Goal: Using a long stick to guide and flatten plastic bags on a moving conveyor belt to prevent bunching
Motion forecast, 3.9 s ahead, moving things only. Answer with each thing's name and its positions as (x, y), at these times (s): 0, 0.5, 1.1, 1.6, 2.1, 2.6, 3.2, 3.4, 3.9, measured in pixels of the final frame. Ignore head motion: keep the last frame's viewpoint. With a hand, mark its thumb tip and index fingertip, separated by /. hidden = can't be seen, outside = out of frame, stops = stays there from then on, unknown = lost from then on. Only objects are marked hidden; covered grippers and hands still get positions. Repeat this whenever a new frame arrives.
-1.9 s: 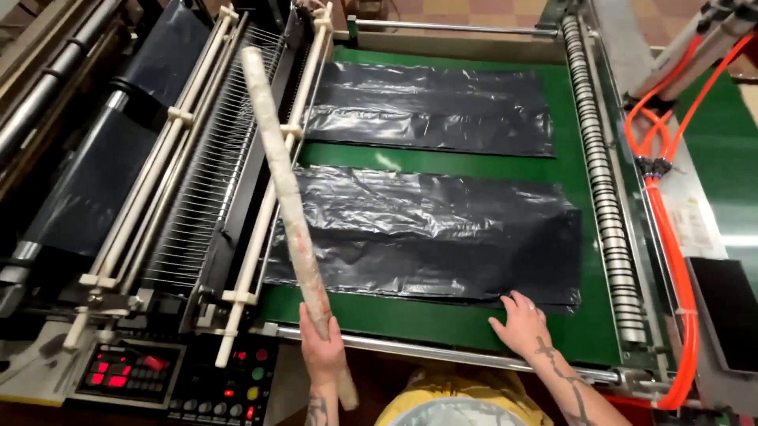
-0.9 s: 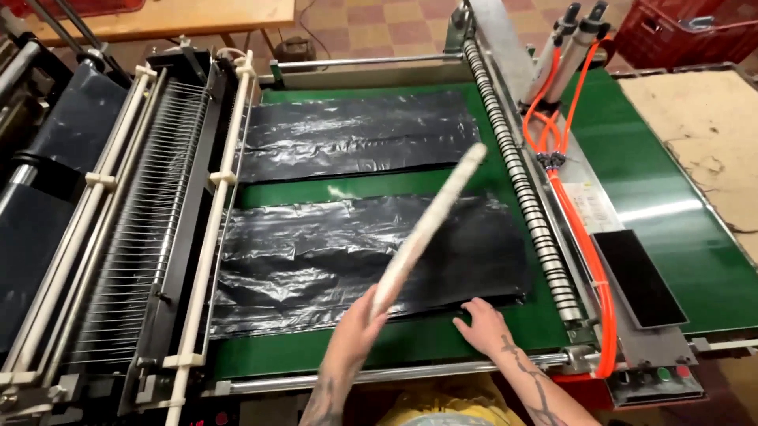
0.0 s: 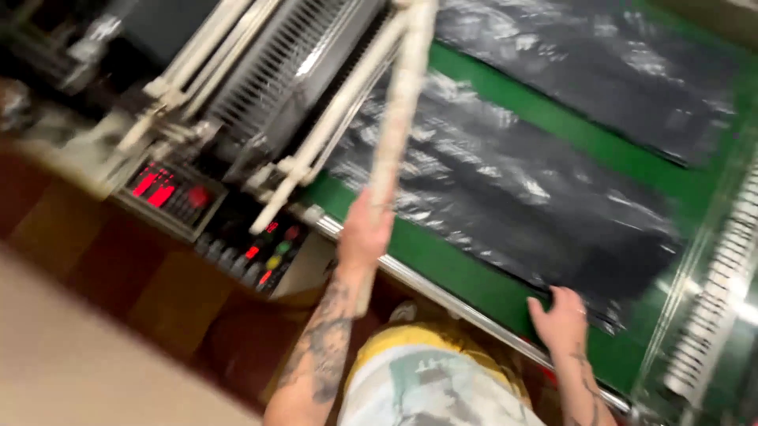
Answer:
long white wrapped stick: (392, 136) (594, 170) (454, 163) (421, 136) hidden hidden (406, 130) (412, 126) (393, 103)
left hand: (391, 214)/(369, 188) (585, 211)/(568, 182) (406, 238)/(403, 203) (386, 240)/(372, 210) unknown
right hand: (533, 301)/(551, 288) (540, 302)/(555, 291) (549, 302)/(564, 292) (529, 327)/(539, 349) unknown

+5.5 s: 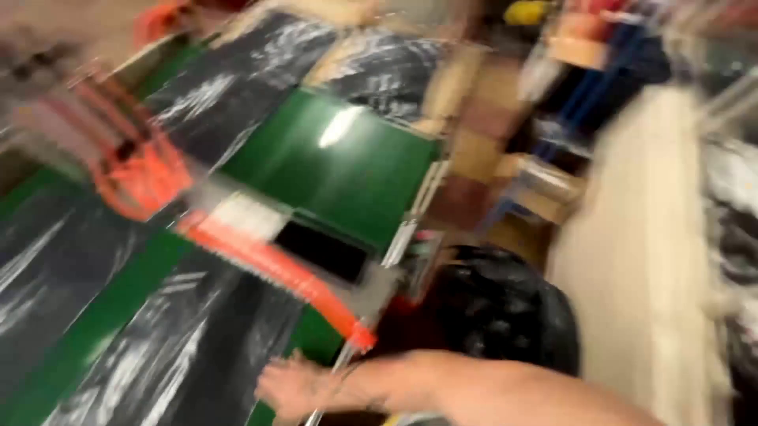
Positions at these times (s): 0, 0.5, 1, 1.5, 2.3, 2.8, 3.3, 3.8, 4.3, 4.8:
long white wrapped stick: hidden hidden hidden (284, 186) (25, 307) (222, 224) (237, 246) (66, 300) (88, 284) (289, 208)

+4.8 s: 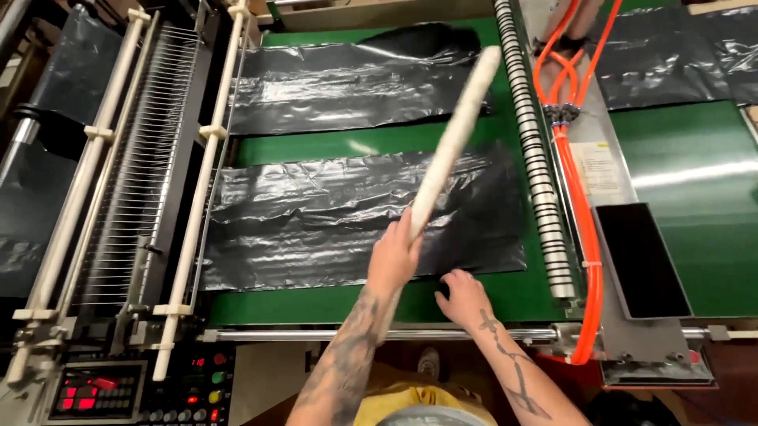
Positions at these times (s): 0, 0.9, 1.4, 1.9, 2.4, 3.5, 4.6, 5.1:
long white wrapped stick: (426, 199) (251, 260) (380, 200) (361, 235) (243, 253) (408, 238) (293, 217) (422, 222)
left hand: (419, 240)/(407, 209) (274, 310)/(249, 299) (388, 226)/(375, 213) (340, 292)/(332, 264) (274, 303)/(245, 293) (383, 292)/(375, 261) (313, 260)/(291, 243) (410, 270)/(398, 240)
right hand: (439, 293)/(443, 282) (433, 297)/(439, 274) (436, 294)/(441, 275) (438, 292)/(443, 275) (437, 298)/(445, 273) (440, 289)/(444, 280) (437, 294)/(446, 271) (442, 288)/(452, 261)

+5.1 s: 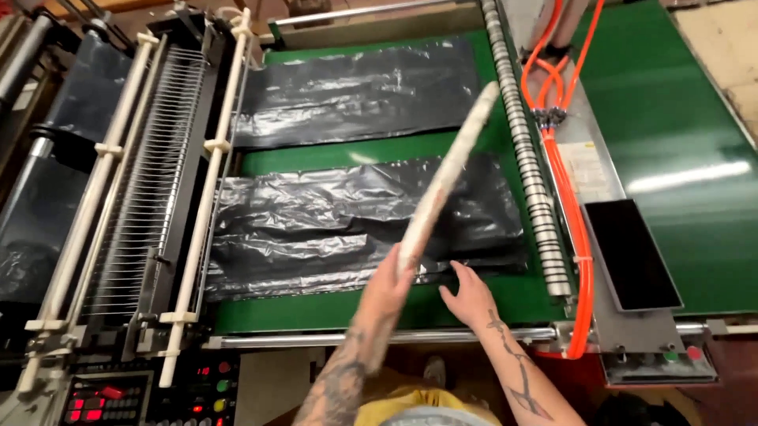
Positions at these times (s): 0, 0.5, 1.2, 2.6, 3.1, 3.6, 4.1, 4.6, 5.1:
long white wrapped stick: (420, 225) (259, 245) (312, 204) (235, 245) (433, 197) (294, 229) (247, 241) (337, 198) (374, 197)
left hand: (410, 272)/(398, 243) (285, 311)/(260, 297) (329, 238)/(310, 222) (267, 289)/(239, 278) (435, 221)/(420, 204) (300, 302)/(279, 283) (280, 312)/(254, 302) (355, 236)/(333, 219) (370, 263)/(351, 237)
right hand: (443, 290)/(452, 264) (439, 296)/(447, 273) (438, 292)/(444, 277) (437, 297)/(444, 281) (437, 297)/(442, 282) (429, 289)/(440, 268) (427, 303)/(441, 273) (431, 302)/(440, 278) (438, 299)/(447, 272)

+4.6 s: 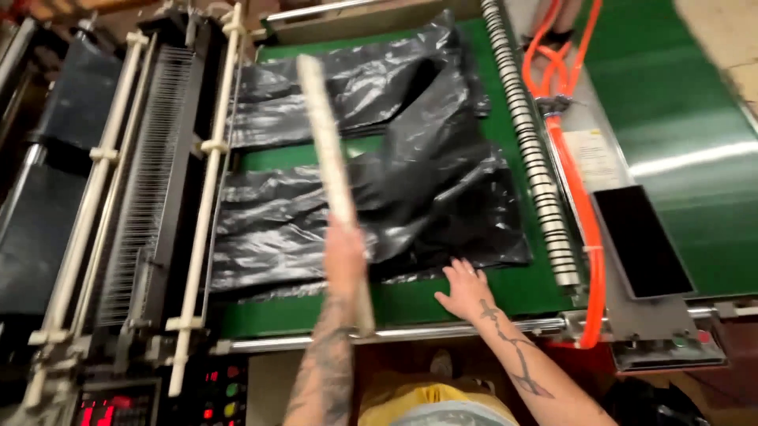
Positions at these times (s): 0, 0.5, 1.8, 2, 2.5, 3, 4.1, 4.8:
long white wrapped stick: (339, 195) (376, 192) (263, 254) (244, 247) (276, 216) (258, 254) (453, 151) (291, 221)
left hand: (359, 233)/(336, 217) (376, 259)/(355, 234) (300, 324)/(272, 312) (292, 335)/(275, 321) (297, 322)/(276, 309) (304, 314)/(278, 306) (466, 179)/(461, 176) (318, 305)/(290, 287)
right hand: (438, 296)/(446, 271) (445, 292)/(453, 264) (446, 332)/(476, 346) (443, 325)/(471, 344) (605, 296)/(610, 275) (632, 268)/(654, 212) (611, 265)/(631, 199) (620, 222)/(619, 208)

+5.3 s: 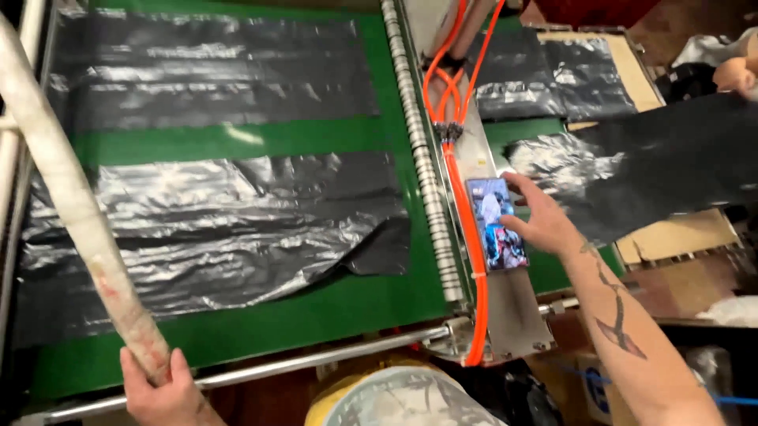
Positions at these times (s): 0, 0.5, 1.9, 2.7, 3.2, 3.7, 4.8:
long white wrapped stick: (101, 260) (88, 260) (148, 256) (327, 167) (299, 179) (106, 285) (316, 193)
left hand: (176, 353)/(124, 351) (177, 355)/(123, 358) (204, 339)/(156, 332) (323, 205)/(314, 190) (313, 234)/(282, 213) (163, 311)/(103, 318) (330, 234)/(301, 207)
right hand: (498, 217)/(502, 174) (494, 216)/(495, 175) (530, 274)/(528, 225) (507, 286)/(525, 237) (502, 286)/(521, 238) (485, 292)/(498, 232) (509, 285)/(522, 233)

